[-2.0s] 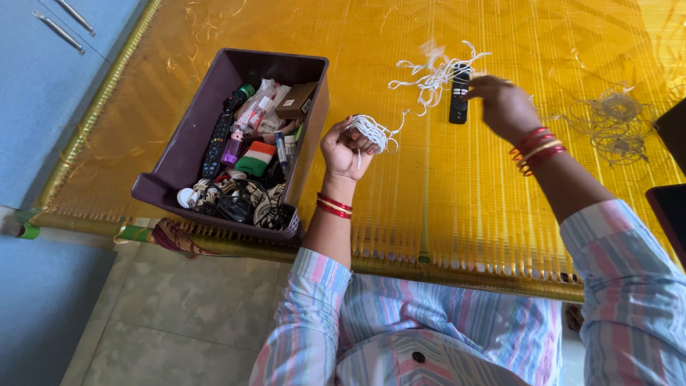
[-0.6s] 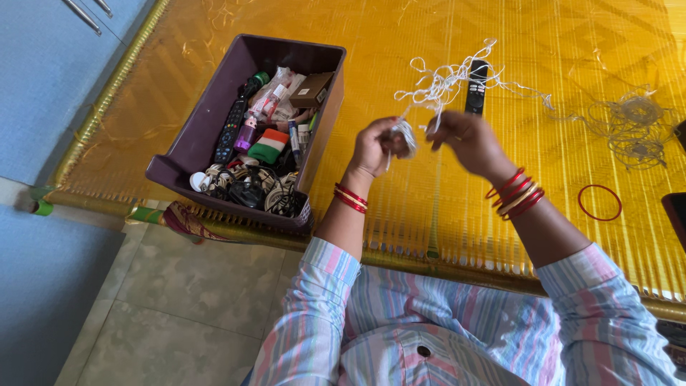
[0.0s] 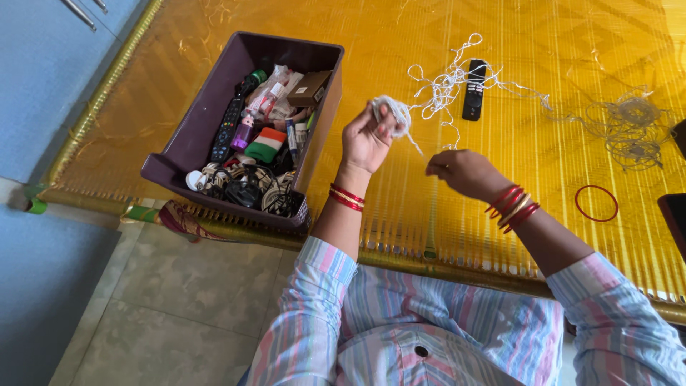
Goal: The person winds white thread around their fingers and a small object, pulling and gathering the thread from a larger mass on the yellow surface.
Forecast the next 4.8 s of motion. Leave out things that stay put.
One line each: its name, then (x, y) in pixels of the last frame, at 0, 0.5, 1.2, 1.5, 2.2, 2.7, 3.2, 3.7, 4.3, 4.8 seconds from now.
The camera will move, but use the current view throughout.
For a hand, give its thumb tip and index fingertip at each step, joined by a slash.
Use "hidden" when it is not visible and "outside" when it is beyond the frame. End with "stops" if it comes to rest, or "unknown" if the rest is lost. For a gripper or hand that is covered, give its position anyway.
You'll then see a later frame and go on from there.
white thread: (393, 114) (428, 134) (387, 110) (425, 142) (399, 126) (413, 137) (383, 126) (371, 115) (395, 120) (374, 113)
left hand: (368, 104)/(381, 113) (418, 119)/(440, 133) (366, 103)/(390, 93) (416, 124)/(427, 141) (380, 107)/(390, 129) (406, 126)/(400, 143) (372, 109)/(373, 121) (348, 104)/(351, 121) (379, 105)/(380, 127) (355, 104)/(357, 123)
right hand: (437, 171)/(432, 172) (448, 146)/(442, 146) (415, 167)/(416, 163) (437, 146)/(436, 138) (527, 55)/(521, 49) unknown

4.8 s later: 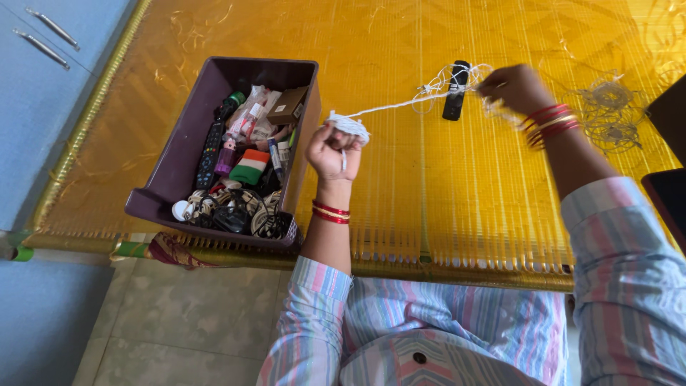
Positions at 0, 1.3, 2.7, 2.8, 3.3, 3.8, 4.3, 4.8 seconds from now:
white thread: (348, 127) (376, 127) (397, 134) (413, 151) (351, 123) (307, 118) (396, 140) (410, 142)
left hand: (326, 123)/(331, 142) (349, 123)/(370, 116) (388, 136)/(405, 132) (406, 144)/(419, 148) (330, 121)/(343, 127) (283, 118)/(294, 123) (368, 125)/(388, 141) (385, 123)/(408, 135)
right hand: (486, 92)/(486, 88) (406, 148)/(405, 147) (424, 161)/(416, 160) (431, 151)/(428, 150) (500, 111)/(496, 110) (596, 100)/(600, 90) (518, 109)/(507, 80) (430, 136)/(426, 134)

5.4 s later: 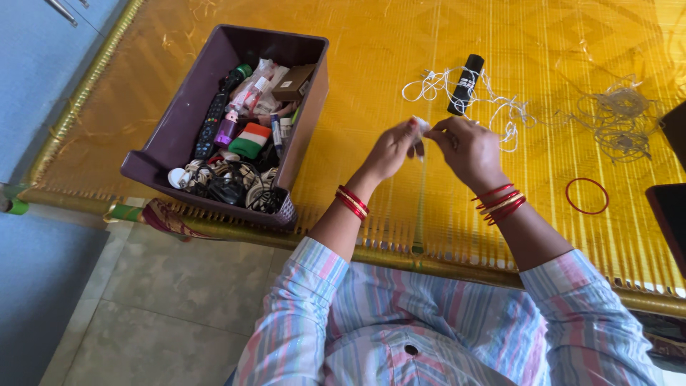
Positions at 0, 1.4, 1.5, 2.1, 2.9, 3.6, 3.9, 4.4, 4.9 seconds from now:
white thread: (418, 131) (416, 139) (414, 140) (366, 101) (443, 152) (410, 121) (427, 154) (400, 135) (403, 134)
left hand: (412, 122)/(427, 134) (413, 127)/(414, 139) (413, 127)/(414, 139) (345, 98)/(358, 99) (430, 132)/(445, 156) (409, 119)/(416, 125) (427, 134)/(434, 153) (397, 114)/(396, 137) (391, 110)/(395, 133)
right hand: (428, 136)/(437, 134) (445, 159)/(444, 142) (456, 153)/(454, 141) (431, 145)/(427, 145) (468, 116)/(468, 117) (422, 157)/(423, 152) (463, 133)/(452, 123) (581, 90)/(565, 92) (501, 136)/(498, 113)

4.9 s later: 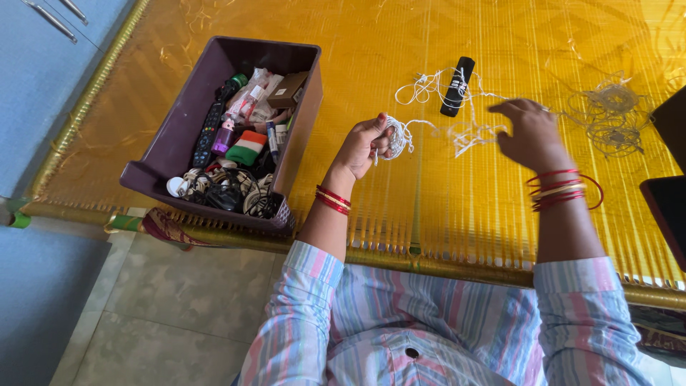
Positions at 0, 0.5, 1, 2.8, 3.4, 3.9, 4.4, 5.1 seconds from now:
white thread: (394, 136) (396, 141) (395, 149) (363, 130) (338, 125) (327, 129) (342, 129) (399, 157)
black remote control: (457, 87) (457, 87) (457, 87) (457, 87) (457, 87) (457, 87) (470, 98) (478, 100)
left hand: (381, 113)/(386, 136) (385, 117)/(389, 141) (397, 127)/(396, 150) (346, 106)/(357, 126) (314, 112)/(328, 122) (305, 118)/(316, 126) (335, 119)/(332, 119) (397, 138)/(398, 149)
right hand: (492, 136)/(489, 113) (413, 147)/(413, 141) (458, 114)/(453, 117) unknown

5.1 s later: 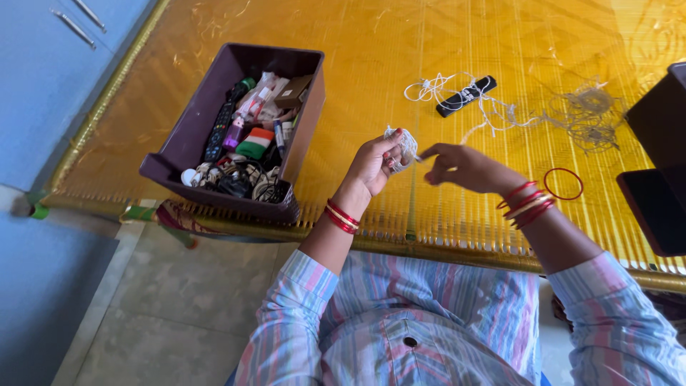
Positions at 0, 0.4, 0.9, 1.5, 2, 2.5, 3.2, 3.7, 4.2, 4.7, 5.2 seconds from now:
white thread: (401, 148) (419, 170) (372, 105) (419, 130) (372, 97) (411, 135) (383, 116) (396, 123) (370, 115) (336, 101) (429, 148)
left hand: (399, 129)/(400, 140) (417, 142)/(425, 172) (355, 91)/(377, 92) (398, 105)/(420, 126) (371, 94)/(381, 88) (416, 129)/(418, 136) (384, 109)/(387, 120) (402, 120)/(403, 127) (351, 98)/(357, 111) (322, 100)/(331, 83) (425, 131)/(441, 151)
right hand: (431, 173)/(422, 156) (445, 112)/(443, 112) (388, 158)/(389, 156) (440, 103)/(437, 106) (402, 146)/(409, 143) (433, 116)/(436, 112) (433, 116)/(438, 111) (428, 120)/(428, 116) (499, 98)/(498, 99) (434, 173)/(426, 177) (494, 79)/(490, 88)

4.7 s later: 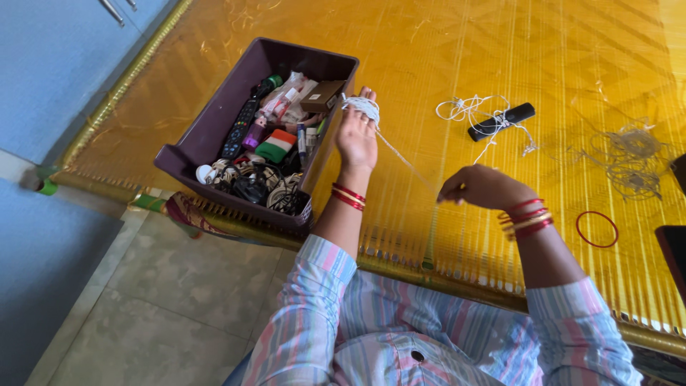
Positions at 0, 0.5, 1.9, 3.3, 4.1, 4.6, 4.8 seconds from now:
white thread: (362, 108) (452, 166) (428, 134) (392, 105) (425, 136) (373, 114) (374, 114)
black remote control: (502, 121) (502, 121) (502, 121) (502, 121) (507, 164) (519, 178) (519, 178)
left hand: (349, 106)/(360, 89) (450, 150)/(463, 170) (413, 124)/(427, 121) (368, 100)/(390, 97) (408, 116)/(421, 132) (351, 99)/(364, 113) (349, 103)/(365, 111)
right hand: (454, 192)/(444, 195) (528, 105)/(522, 113) (461, 142)/(458, 144) (474, 147)/(464, 147) (518, 111)/(515, 113) (664, 46)/(657, 38) unknown

